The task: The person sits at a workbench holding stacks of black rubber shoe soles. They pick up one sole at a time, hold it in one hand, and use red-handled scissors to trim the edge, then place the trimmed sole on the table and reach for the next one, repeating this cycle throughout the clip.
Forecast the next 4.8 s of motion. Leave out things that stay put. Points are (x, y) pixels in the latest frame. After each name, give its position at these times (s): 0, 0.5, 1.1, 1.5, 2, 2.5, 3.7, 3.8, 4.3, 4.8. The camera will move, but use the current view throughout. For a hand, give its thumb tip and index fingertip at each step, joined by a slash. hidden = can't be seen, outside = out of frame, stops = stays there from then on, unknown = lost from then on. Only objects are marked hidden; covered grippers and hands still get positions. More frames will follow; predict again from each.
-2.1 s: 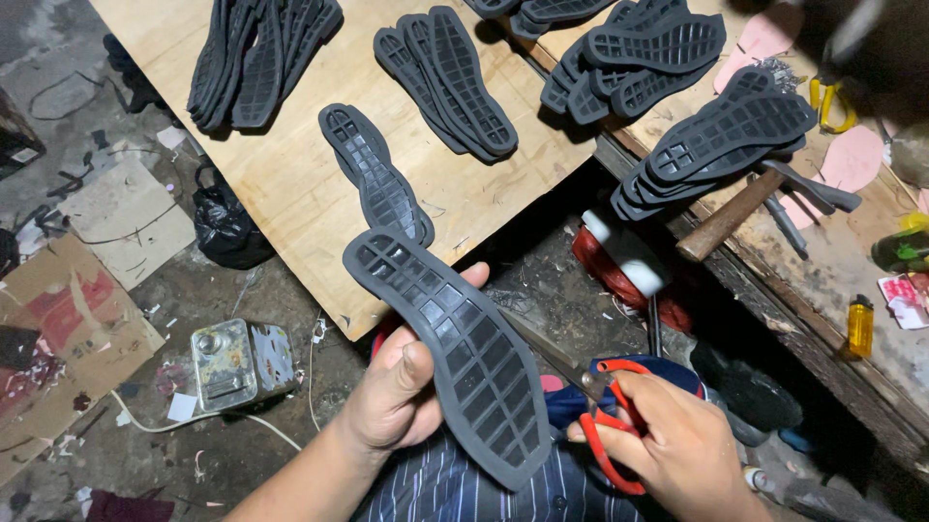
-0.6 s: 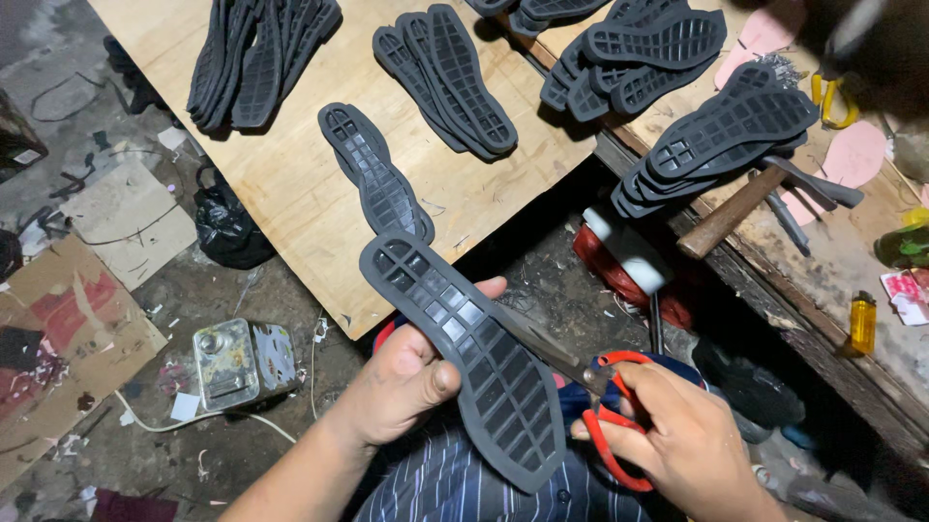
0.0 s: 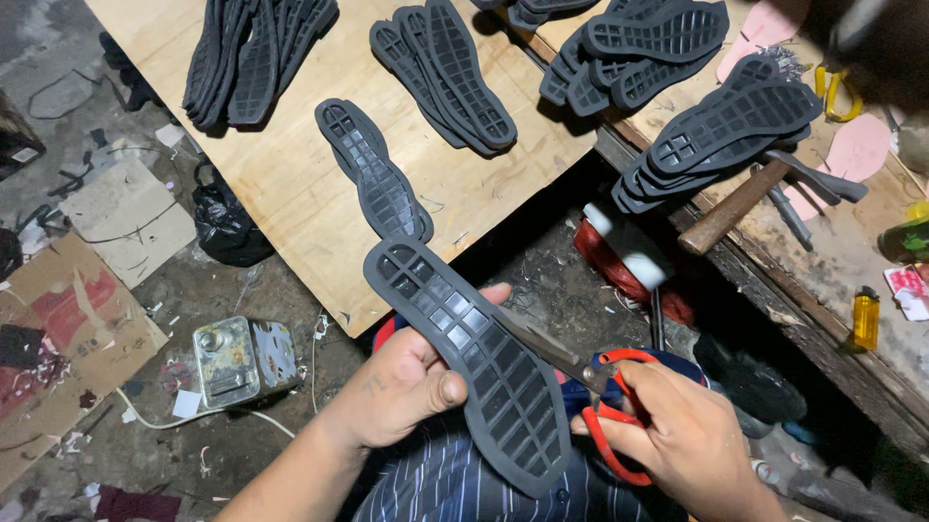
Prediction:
black rubber shoe sole: (476, 358) (419, 279) (419, 267) (480, 309) (487, 321) (503, 341) (434, 401) (435, 403) (439, 404) (436, 396)
red-handled scissors: (594, 377) (606, 363) (584, 374) (615, 339) (585, 353) (581, 349) (591, 347) (591, 348) (593, 351) (613, 342)
left hand: (456, 386)/(496, 297) (407, 274)/(412, 230) (432, 275)/(433, 223) (357, 250)/(420, 191) (362, 283)/(433, 201) (429, 297)/(495, 251) (406, 297)/(499, 303) (405, 301)/(495, 305) (418, 303)/(501, 331) (431, 301)/(480, 284)
right hand: (581, 430)/(609, 371) (595, 409)/(598, 369) (566, 428)/(575, 372) (581, 410)/(570, 360) (556, 405)/(556, 369) (558, 394)/(596, 345) (597, 401)/(630, 342) (598, 401)/(631, 339) (595, 405)/(630, 344) (610, 398)/(636, 346)

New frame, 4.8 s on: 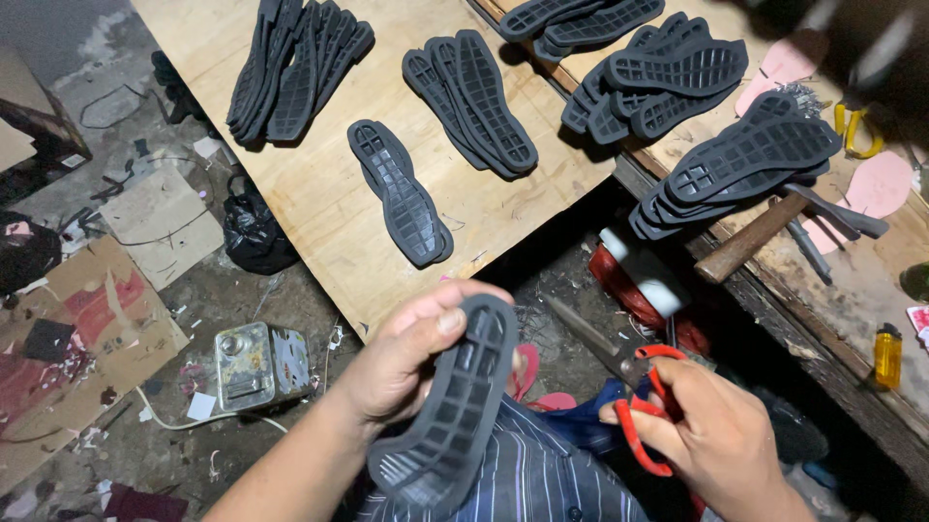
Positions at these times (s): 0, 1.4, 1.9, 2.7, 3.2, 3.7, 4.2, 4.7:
black rubber shoe sole: (453, 406) (392, 307) (515, 348) (547, 378) (511, 361) (528, 368) (387, 155) (386, 161)
red-handled scissors: (626, 365) (580, 370) (621, 367) (654, 357) (567, 389) (588, 361) (610, 371) (588, 389)
left hand: (453, 314)/(499, 301) (493, 335)/(458, 281) (513, 335)/(552, 368) (549, 382)/(570, 352) (487, 318)/(517, 314) (499, 296)/(515, 270) (418, 226)/(416, 179) (437, 348)/(432, 309)
right hand: (621, 421)/(649, 370) (577, 421)/(611, 373) (580, 431)/(593, 356) (601, 417)/(613, 344) (559, 447)/(543, 402) (584, 399)/(573, 378) (591, 390)/(583, 392) (550, 365)/(561, 370)

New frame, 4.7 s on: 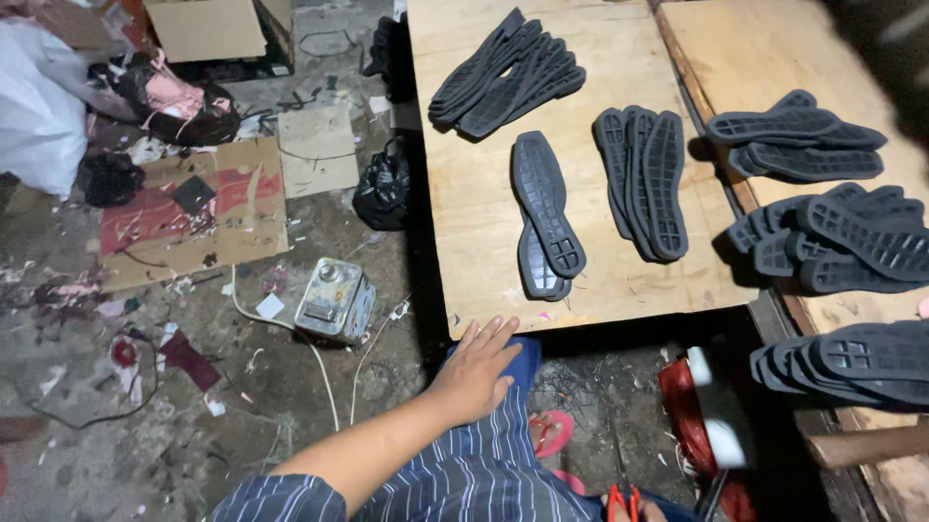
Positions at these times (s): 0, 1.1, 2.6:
red-handled scissors: (621, 502) (661, 434) (666, 419)
left hand: (505, 384)/(517, 348) (462, 368)/(457, 319) (647, 258)/(688, 232)
right hand: (594, 457)/(601, 467) (641, 458)/(642, 450) (650, 439)/(668, 428)

